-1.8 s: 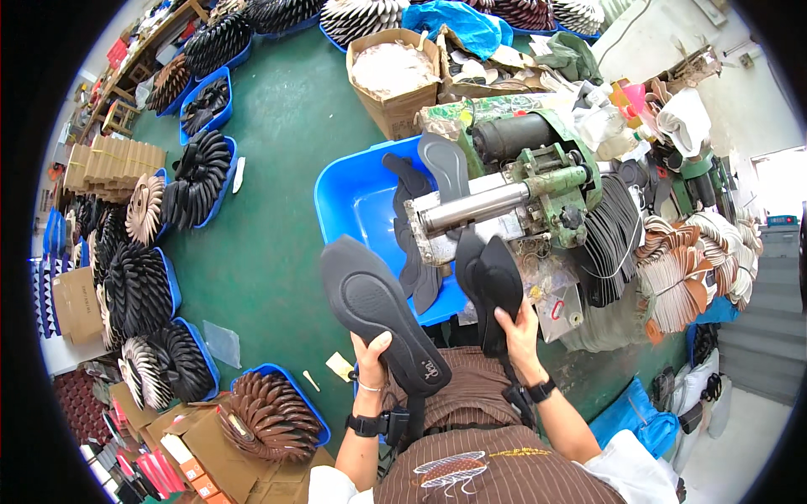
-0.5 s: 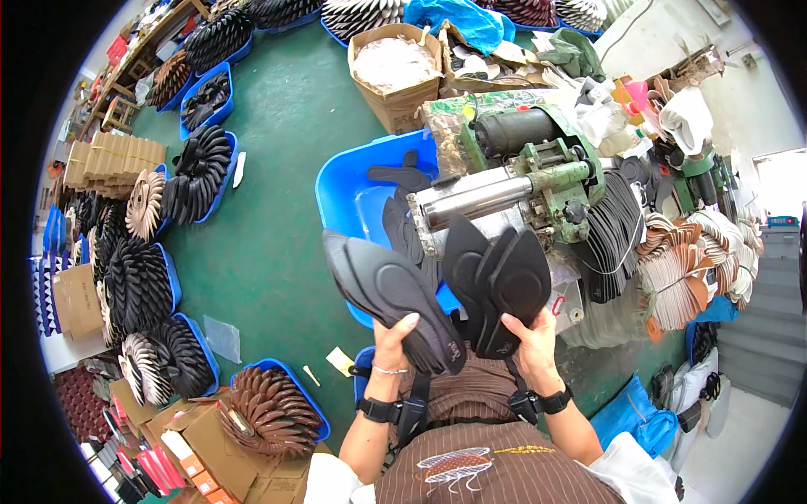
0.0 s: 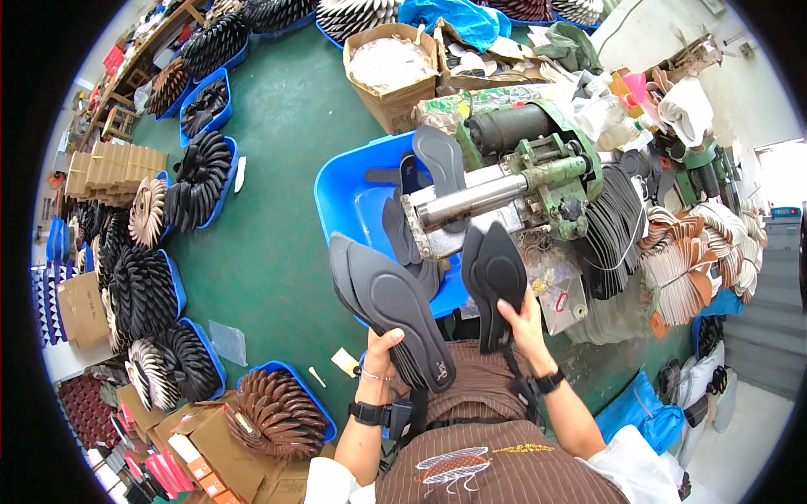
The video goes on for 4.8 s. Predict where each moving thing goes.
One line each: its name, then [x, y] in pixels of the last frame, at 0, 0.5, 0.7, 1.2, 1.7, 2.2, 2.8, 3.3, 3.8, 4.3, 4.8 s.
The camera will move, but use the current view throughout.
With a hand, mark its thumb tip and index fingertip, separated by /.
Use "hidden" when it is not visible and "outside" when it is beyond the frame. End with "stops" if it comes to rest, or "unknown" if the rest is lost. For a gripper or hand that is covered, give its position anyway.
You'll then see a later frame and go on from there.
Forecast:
stack of black insoles: [396, 309] [409, 312] [415, 306] [421, 302] [398, 307] [416, 305] [415, 302] [422, 306] [426, 302] stops
small bunch of black insoles: [494, 280] [479, 238] [446, 176] hidden hidden hidden hidden hidden hidden hidden hidden
small bunch of black insoles: hidden hidden hidden [474, 293] [493, 278] [495, 265] [450, 188] hidden hidden hidden hidden
left hand: [401, 333]/[400, 302] [426, 338]/[417, 301] [445, 329]/[422, 296] [443, 329]/[430, 294] [408, 331]/[415, 300] [430, 338]/[424, 305] [446, 329]/[431, 298] [443, 327]/[440, 302] [431, 312]/[435, 295] [430, 313]/[433, 298] [425, 306]/[436, 301]
right hand: [501, 295]/[512, 267] [476, 270]/[470, 267] [443, 320]/[450, 298] [484, 310]/[490, 283] [507, 295]/[518, 269] [493, 264]/[490, 253] [465, 304]/[475, 309] [500, 275]/[506, 278] [476, 277]/[481, 288] [458, 302]/[475, 310] [462, 305]/[470, 309]

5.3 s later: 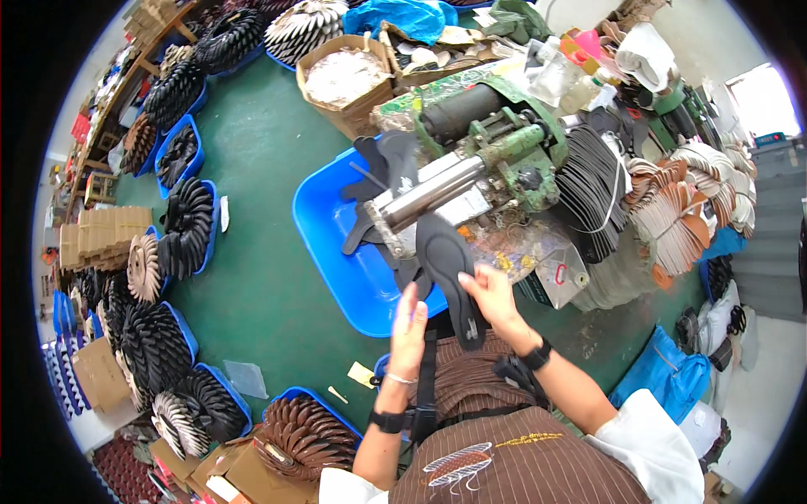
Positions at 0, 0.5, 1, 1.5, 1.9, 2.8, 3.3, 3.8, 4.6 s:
stack of black insoles: [588, 229] [588, 229] [588, 229] [588, 229] [588, 208] [652, 166] [550, 236] [429, 304] [380, 313]
left hand: [411, 303]/[412, 287] outside/[692, 456] [771, 355]/[784, 295] [583, 202]/[571, 179] [562, 225]/[552, 198] [614, 182]/[590, 160] [575, 284]/[467, 245] [463, 343]/[392, 304] [392, 322]/[345, 308]
right hand: [450, 278]/[462, 288] [571, 246]/[572, 236] [581, 223]/[591, 171] [579, 226]/[590, 170] [580, 224]/[593, 174] [662, 190]/[648, 169] [569, 289]/[559, 236] [486, 323]/[484, 297] [479, 300]/[486, 264]

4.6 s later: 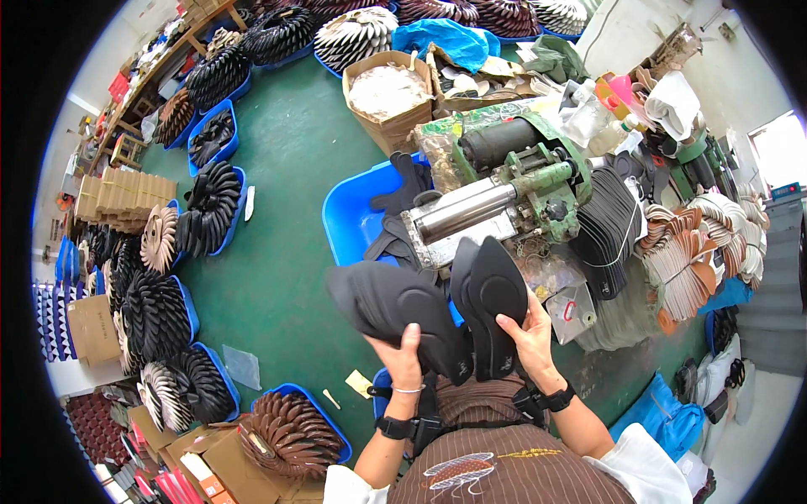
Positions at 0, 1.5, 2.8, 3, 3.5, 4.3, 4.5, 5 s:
stack of black insoles: [401, 315] [393, 313] [390, 300] [378, 305] [396, 319] [380, 344] [379, 390] [386, 410]
small bunch of black insoles: [489, 300] [496, 269] hidden hidden hidden hidden hidden hidden
small bunch of black insoles: hidden hidden [470, 286] [497, 292] [495, 270] hidden hidden hidden
left hand: [411, 325]/[366, 307] [394, 320]/[376, 303] [431, 315]/[388, 296] [407, 315]/[377, 297] [399, 335]/[409, 307] [365, 359]/[381, 328] [352, 399]/[367, 371] [403, 432]/[417, 428]
right hand: [496, 317]/[507, 284] [503, 280]/[508, 259] [474, 312]/[492, 279] [500, 312]/[515, 279] [502, 285]/[502, 266] [457, 309]/[457, 306] [436, 315]/[435, 311] [428, 221]/[416, 202]

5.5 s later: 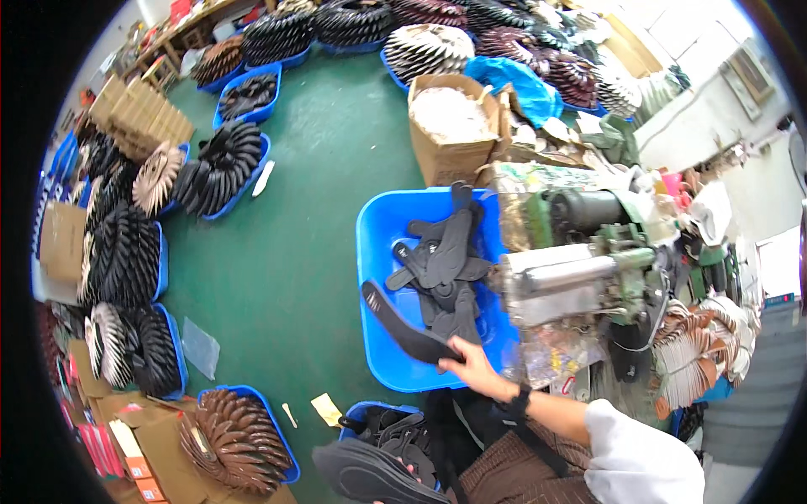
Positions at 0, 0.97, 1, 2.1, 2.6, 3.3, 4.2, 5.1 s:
stack of black insoles: [376, 476] [501, 391] [499, 392] [477, 390] [471, 379] [495, 377] [492, 382] [499, 384]
black insole: hidden hidden hidden hidden [554, 373] [556, 276] hidden hidden
left hand: [369, 494]/[381, 459] [531, 423]/[501, 378] [530, 425]/[501, 379] [489, 420]/[484, 383] [496, 402]/[485, 369] [512, 407]/[499, 371] [503, 393]/[500, 373] [514, 383]/[506, 366]
right hand: [445, 361]/[451, 352] [518, 427]/[535, 363] [517, 428]/[538, 364] [556, 331]/[547, 325] [552, 384]/[563, 350] [537, 366]/[533, 369] [559, 342]/[563, 354] [547, 340]/[548, 347]

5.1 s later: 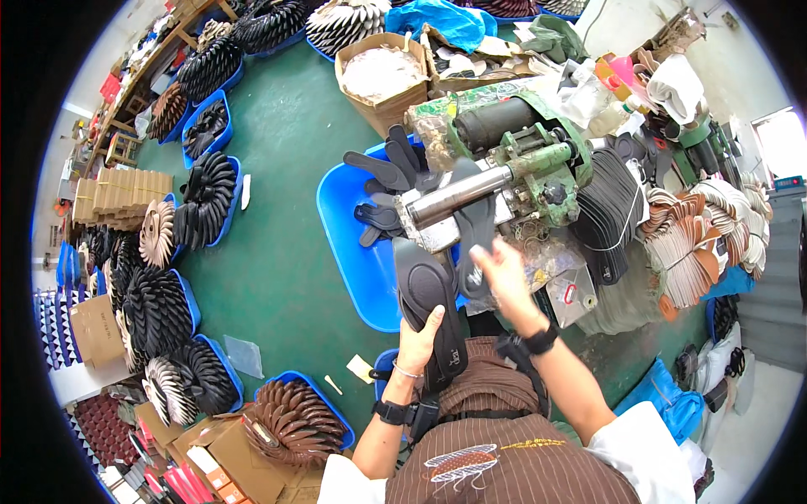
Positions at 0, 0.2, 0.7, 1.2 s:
black insole: [474, 229] [438, 165] hidden hidden
black insole: hidden [467, 280] [490, 249] hidden
left hand: [440, 306]/[435, 291] [439, 306]/[433, 294] [420, 293]/[436, 285] [434, 294]/[430, 278]
right hand: [467, 260]/[474, 265] [476, 280]/[486, 278] [497, 247]/[500, 251] [465, 273]/[467, 282]

